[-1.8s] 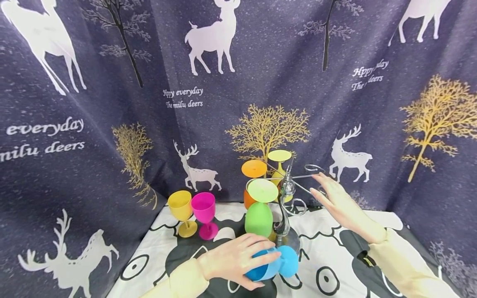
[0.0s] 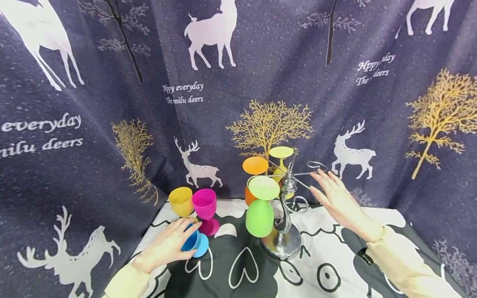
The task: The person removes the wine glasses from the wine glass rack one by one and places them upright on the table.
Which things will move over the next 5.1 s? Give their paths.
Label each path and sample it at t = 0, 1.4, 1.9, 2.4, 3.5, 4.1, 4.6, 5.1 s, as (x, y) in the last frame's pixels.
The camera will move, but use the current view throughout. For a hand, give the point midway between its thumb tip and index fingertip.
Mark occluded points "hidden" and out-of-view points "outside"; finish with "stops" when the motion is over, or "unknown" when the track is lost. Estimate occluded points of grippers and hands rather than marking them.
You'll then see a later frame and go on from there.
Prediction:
blue plastic wine glass: (192, 242) (175, 236) (174, 235) (174, 234) (163, 222) stops
left hand: (197, 238) (179, 216) (178, 215) (177, 215) (195, 200) (232, 178) (254, 169) (273, 169)

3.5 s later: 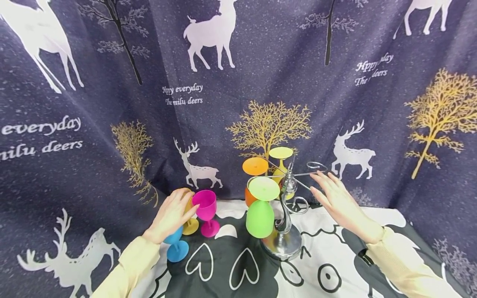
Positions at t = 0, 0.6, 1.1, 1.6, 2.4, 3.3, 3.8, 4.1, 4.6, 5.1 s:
green plastic wine glass: (261, 209) (261, 209) (261, 209) (261, 209) (261, 209) (267, 213) (275, 215) stops
left hand: (195, 201) (231, 178) (253, 170) (272, 169) (293, 170) (294, 170) (295, 167) stops
right hand: (312, 183) (312, 183) (312, 183) (312, 183) (312, 185) (319, 183) (329, 180) (327, 176) (316, 183) (309, 194)

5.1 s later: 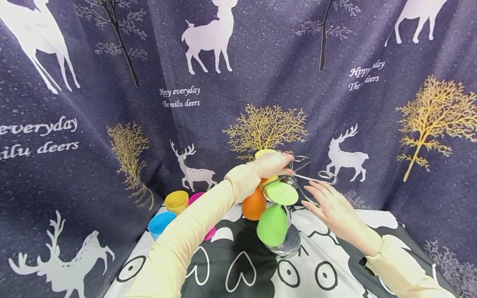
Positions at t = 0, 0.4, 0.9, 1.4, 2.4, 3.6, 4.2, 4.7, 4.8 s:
green plastic wine glass: (274, 217) (274, 217) (274, 217) (281, 217) (293, 218) (304, 211) stops
left hand: (294, 170) (292, 169) (292, 170) (292, 172) (287, 172) (281, 175) (279, 178) (276, 172) (276, 170)
right hand: (305, 196) (305, 194) (306, 194) (313, 190) (320, 181) (318, 168) stops

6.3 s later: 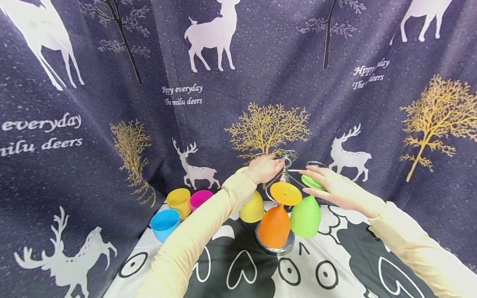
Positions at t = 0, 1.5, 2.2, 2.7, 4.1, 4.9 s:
green plastic wine glass: (307, 209) (308, 207) (310, 204) (313, 207) (305, 202) (317, 203)
right hand: (303, 181) (304, 179) (307, 174) (308, 178) (294, 171) (311, 171)

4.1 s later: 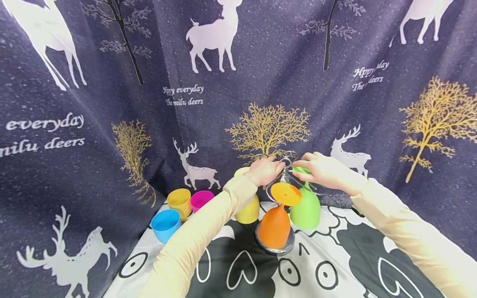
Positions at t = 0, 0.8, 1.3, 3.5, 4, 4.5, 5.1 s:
green plastic wine glass: (305, 202) (317, 203) (319, 206) hidden (304, 252) (303, 248) (303, 242)
right hand: (294, 171) (311, 172) (317, 175) unknown

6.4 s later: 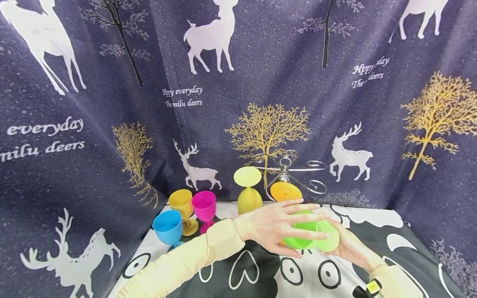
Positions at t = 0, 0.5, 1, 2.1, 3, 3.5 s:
green plastic wine glass: (306, 233) (307, 235) (307, 236) (297, 253) (274, 257) (257, 258)
right hand: (323, 224) (317, 229) (319, 229) (326, 197) (310, 179) (306, 181)

